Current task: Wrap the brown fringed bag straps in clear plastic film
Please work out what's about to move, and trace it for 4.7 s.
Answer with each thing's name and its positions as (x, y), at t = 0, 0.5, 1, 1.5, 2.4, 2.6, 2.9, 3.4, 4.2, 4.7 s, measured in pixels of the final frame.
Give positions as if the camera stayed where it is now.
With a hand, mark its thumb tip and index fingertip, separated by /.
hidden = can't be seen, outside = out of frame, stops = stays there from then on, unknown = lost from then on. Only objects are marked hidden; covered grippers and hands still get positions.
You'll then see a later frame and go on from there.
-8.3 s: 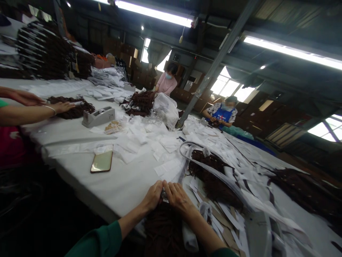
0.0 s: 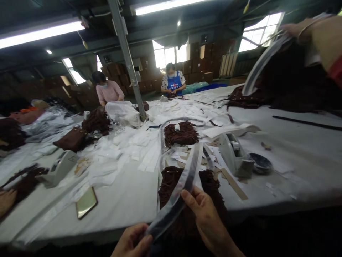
film-wrapped bag strap: (176, 200) (182, 203) (181, 208) (175, 197) (175, 199) (172, 206) (174, 199) (155, 220) (150, 233) (153, 237)
left hand: (156, 234)/(155, 244) (145, 247)/(146, 251) (156, 254)/outside (155, 226)/(157, 245) (157, 223)/(162, 241) (156, 222)/(156, 241) (157, 216)/(153, 236) (137, 231)/(141, 242) (137, 241)/(143, 244) (149, 244)/(153, 238)
right hand: (181, 192)/(176, 190) (199, 175)/(199, 172) (193, 180)/(195, 179) (191, 177)/(194, 176) (167, 210)/(167, 216) (172, 201)/(173, 209) (200, 176)/(201, 180) (170, 201)/(168, 196) (163, 219)/(164, 213) (159, 224)/(161, 219)

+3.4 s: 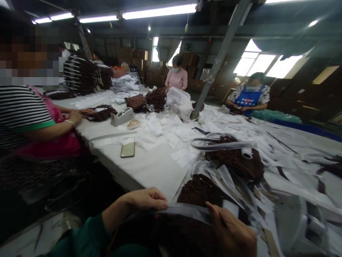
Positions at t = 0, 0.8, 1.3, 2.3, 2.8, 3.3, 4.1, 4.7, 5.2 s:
film-wrapped bag strap: (184, 211) (173, 216) (176, 222) (180, 208) (182, 205) (184, 203) (186, 209) (189, 208) (195, 208)
left hand: (168, 206)/(163, 215) (166, 212)/(163, 218) (176, 225)/(174, 222) (189, 210)/(183, 209) unknown
right hand: (209, 212)/(204, 204) (190, 218)/(190, 213) (185, 217)/(185, 215) (180, 211)/(179, 215) unknown

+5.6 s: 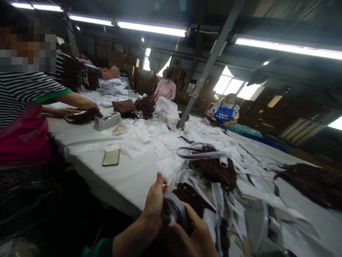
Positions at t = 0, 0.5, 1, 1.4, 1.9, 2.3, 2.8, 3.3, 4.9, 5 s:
film-wrapped bag strap: (174, 210) (173, 210) (173, 209) (179, 209) (179, 202) (183, 211) (187, 206) (193, 195) (192, 177) (194, 180)
left hand: (162, 169)/(164, 183) (158, 175)/(163, 189) (161, 172)/(168, 184) (181, 178)/(180, 190) (196, 204)/(191, 202) (190, 193)/(186, 194) (192, 187)/(187, 188) (189, 162)/(185, 171) unknown
right hand: (172, 221)/(171, 202) (171, 216)/(171, 209) (173, 215)/(174, 214) (170, 220)/(178, 203) (178, 218)/(177, 208) (180, 216)/(182, 217) (182, 209)/(186, 212) (189, 200)/(194, 202) (193, 193)/(196, 182) (198, 188)/(196, 185)

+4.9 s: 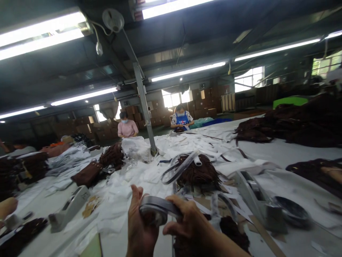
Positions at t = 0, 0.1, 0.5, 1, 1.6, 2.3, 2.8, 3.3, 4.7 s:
brown fringed bag: (214, 241) (214, 241) (214, 241) (214, 241) (214, 241) (214, 241) (214, 241) (214, 241) (196, 248)
film-wrapped bag strap: (157, 210) (160, 211) (173, 218) (181, 219) (182, 207) (174, 205) (178, 204) (179, 200) (151, 188)
right hand: (160, 228)/(166, 210) (164, 217)/(168, 212) (167, 237)/(174, 219) (171, 233)/(175, 218) (176, 218)/(178, 206) (188, 225)/(190, 197) (180, 214)/(187, 209) (180, 217)/(184, 206) (213, 246)/(214, 221)

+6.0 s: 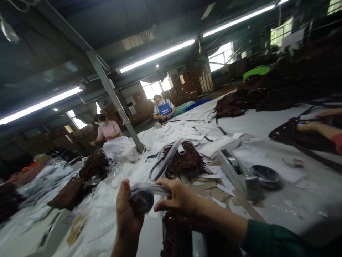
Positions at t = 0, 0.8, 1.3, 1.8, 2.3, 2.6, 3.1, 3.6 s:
film-wrapped bag strap: (143, 198) (148, 189) (151, 186) (158, 186) (169, 193) (171, 193) (179, 196) hidden
right hand: (152, 207)/(157, 194) (152, 190)/(157, 188) (152, 193)/(157, 187) (157, 192)/(160, 186) unknown

